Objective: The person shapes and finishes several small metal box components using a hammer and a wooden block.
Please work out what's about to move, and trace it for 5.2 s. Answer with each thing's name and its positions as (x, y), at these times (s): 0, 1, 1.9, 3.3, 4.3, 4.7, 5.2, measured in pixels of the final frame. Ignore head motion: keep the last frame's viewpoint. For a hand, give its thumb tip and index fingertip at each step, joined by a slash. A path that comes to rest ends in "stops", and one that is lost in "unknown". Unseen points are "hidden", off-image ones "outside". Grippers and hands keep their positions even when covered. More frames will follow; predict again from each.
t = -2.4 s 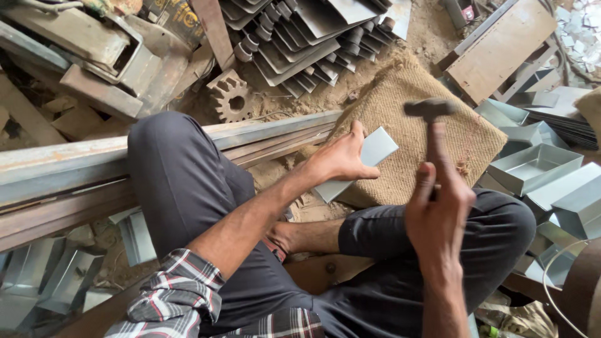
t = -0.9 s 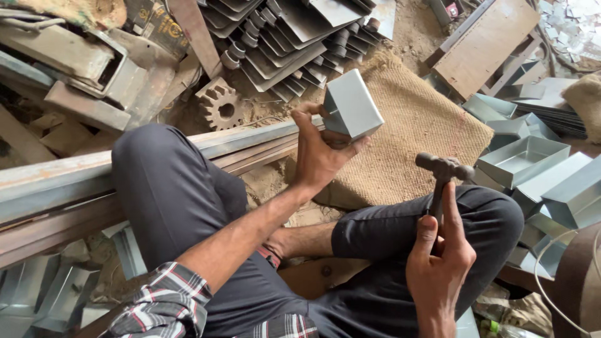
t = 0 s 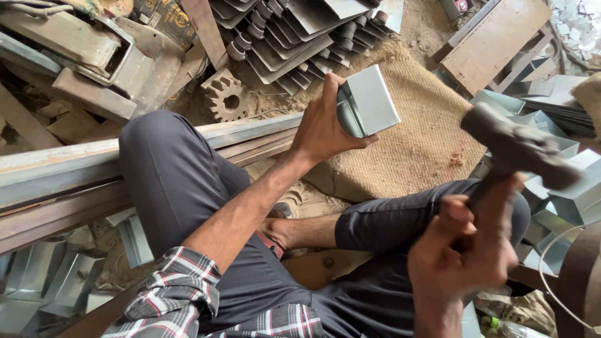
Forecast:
small open sheet-metal box: (367, 102) (384, 113) (386, 111) (387, 112) (379, 116) (362, 124) (381, 163)
ball-peen hammer: (502, 174) (455, 178) (522, 196) (423, 180) (419, 207) (413, 204) (431, 200)
left hand: (378, 137)/(346, 83) (387, 150)/(364, 82) (388, 146)/(361, 80) (390, 147)/(366, 90) (390, 143)/(360, 87) (371, 116)/(346, 95) (396, 164)/(360, 118)
right hand: (459, 203)/(507, 172) (447, 210)/(472, 173) (473, 226)/(515, 203) (415, 206)/(418, 187) (406, 225)/(434, 201) (401, 222)/(405, 210) (387, 205)/(415, 204)

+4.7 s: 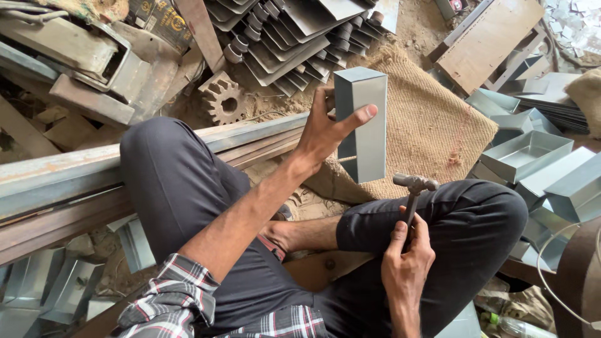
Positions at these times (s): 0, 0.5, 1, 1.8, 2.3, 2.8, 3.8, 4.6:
small open sheet-metal box: (362, 125) (381, 163) (382, 129) (381, 120) (384, 117) (389, 117) (390, 122) (393, 124)
ball-peen hammer: (412, 204) (430, 199) (436, 197) (422, 181) (434, 176) (578, 273) (395, 223) (418, 217)
left hand: (371, 118)/(345, 97) (396, 164)/(359, 119) (386, 163)/(373, 97) (383, 156)/(366, 96) (386, 155)/(365, 88) (388, 156)/(363, 90) (392, 157)/(373, 97) (394, 157)/(379, 98)
right hand: (401, 222)/(405, 210) (387, 206)/(415, 204) (431, 215)/(431, 209) (414, 201)/(414, 196) (429, 211)/(433, 205) (508, 245)/(490, 242) (391, 240)/(394, 243) (405, 231)/(395, 235)

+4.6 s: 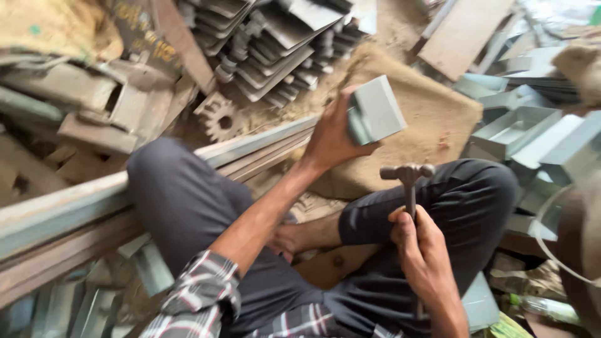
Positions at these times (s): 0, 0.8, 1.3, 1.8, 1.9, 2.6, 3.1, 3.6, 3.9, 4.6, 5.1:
small open sheet-metal box: (376, 113) (368, 112) (360, 137) (361, 158) (363, 149) (350, 133) (361, 122) (367, 127) stops
ball-peen hammer: (410, 199) (443, 137) (410, 151) (396, 162) (400, 161) (393, 156) (422, 155) (397, 172) (510, 181) (430, 164) (456, 159)
left hand: (381, 144)/(359, 90) (381, 135)/(353, 78) (331, 97)/(340, 90) (333, 99)/(364, 98) (340, 98)/(355, 99) (365, 143)/(336, 100) (373, 159)/(348, 90) (372, 165)/(350, 97) (369, 165)/(350, 99) (365, 168)/(349, 102) (367, 162)/(351, 98)
right hand: (399, 214)/(391, 220) (420, 138)/(427, 144) (399, 153)/(399, 158) (392, 169)/(383, 167) (388, 168)/(392, 168) (361, 169)/(383, 166) (418, 169)/(404, 179) (399, 191)/(403, 197) (471, 199)/(459, 207) (413, 183)/(410, 184) (436, 179)/(421, 190)

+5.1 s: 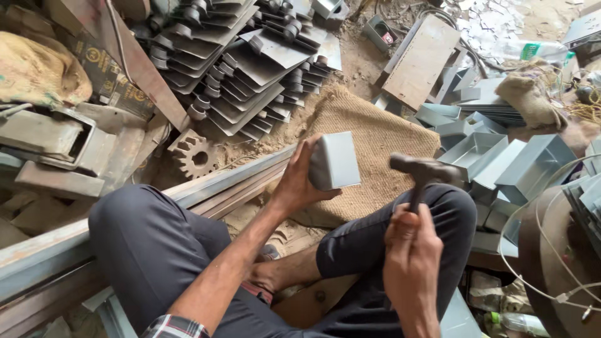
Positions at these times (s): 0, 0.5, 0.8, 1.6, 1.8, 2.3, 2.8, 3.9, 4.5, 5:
small open sheet-metal box: (334, 161) (337, 163) (339, 159) (337, 162) (337, 162) (338, 163) (321, 151) (258, 198) (303, 185) (292, 185)
ball-peen hammer: (417, 192) (511, 248) (448, 195) (378, 191) (377, 191) (376, 190) (374, 191) (327, 202) (374, 196) (368, 198)
left hand: (341, 194)/(321, 136) (342, 196)/(321, 136) (342, 197)/(317, 137) (355, 190)/(330, 133) (355, 189)/(329, 133) (349, 196)/(330, 130) (341, 176)/(300, 119) (273, 174)/(273, 177) (297, 188)/(305, 166) (300, 180)/(302, 169)
right hand: (401, 212)/(389, 222) (489, 247)/(452, 236) (424, 208)/(409, 216) (402, 185)/(372, 185) (402, 185)/(370, 185) (401, 186)/(369, 185) (402, 186)/(367, 187) (348, 198)/(322, 198) (373, 198)/(363, 193) (366, 212)/(362, 201)

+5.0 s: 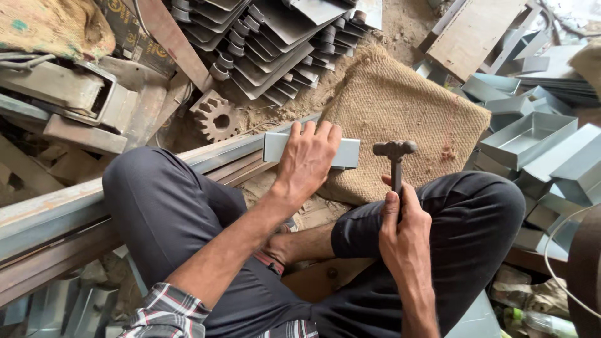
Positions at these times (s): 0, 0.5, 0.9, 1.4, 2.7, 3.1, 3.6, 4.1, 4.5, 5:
small open sheet-metal box: (312, 151) (315, 145) (313, 144) (314, 141) (318, 174) (322, 130) (335, 121) (337, 123) stops
ball-peen hammer: (395, 174) (381, 164) (547, 215) (411, 170) (388, 199) (382, 198) (379, 197) stops
left hand: (321, 147)/(324, 134) (323, 130)/(323, 130) (324, 131)/(323, 130) (325, 132)/(325, 129) (348, 165)/(308, 124) (343, 139)/(307, 84) (359, 152)/(325, 85) (362, 158)/(337, 86) stops
right hand: (392, 189)/(388, 176) (379, 189)/(383, 186) (495, 216)/(460, 201) (406, 193)/(401, 198) (381, 208)/(371, 214) (377, 209)/(368, 215) (373, 209)/(365, 216) (370, 209)/(363, 214) stops

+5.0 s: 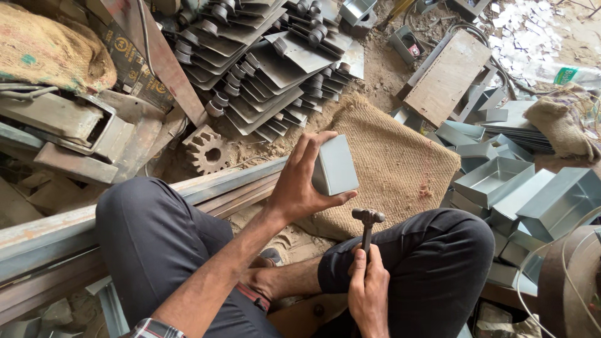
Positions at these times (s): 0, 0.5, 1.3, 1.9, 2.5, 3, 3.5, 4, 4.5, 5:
small open sheet-metal box: (335, 166) (336, 169) (342, 170) (342, 170) (349, 162) (341, 178) (341, 180) (337, 177) (309, 167) (317, 198)
ball-peen hammer: (367, 237) (368, 238) (370, 238) (369, 237) (536, 221) (404, 235) (373, 222) (380, 231) (384, 217) (398, 205)
left hand: (356, 199)/(333, 133) (354, 202)/(339, 134) (362, 203)/(343, 137) (360, 201)/(344, 137) (368, 193)/(347, 129) (355, 210)/(348, 146) (353, 213)/(353, 149) (348, 209)/(343, 143) (289, 135)/(312, 142) (311, 176)/(308, 172)
right hand: (360, 248)/(354, 254) (362, 248)/(355, 254) (366, 250)/(359, 254) (364, 249)/(358, 253) (546, 203)/(510, 200) (420, 225)/(404, 202) (373, 226)/(365, 211) (384, 227)/(363, 220) (378, 225)/(368, 231) (390, 223)/(384, 226)

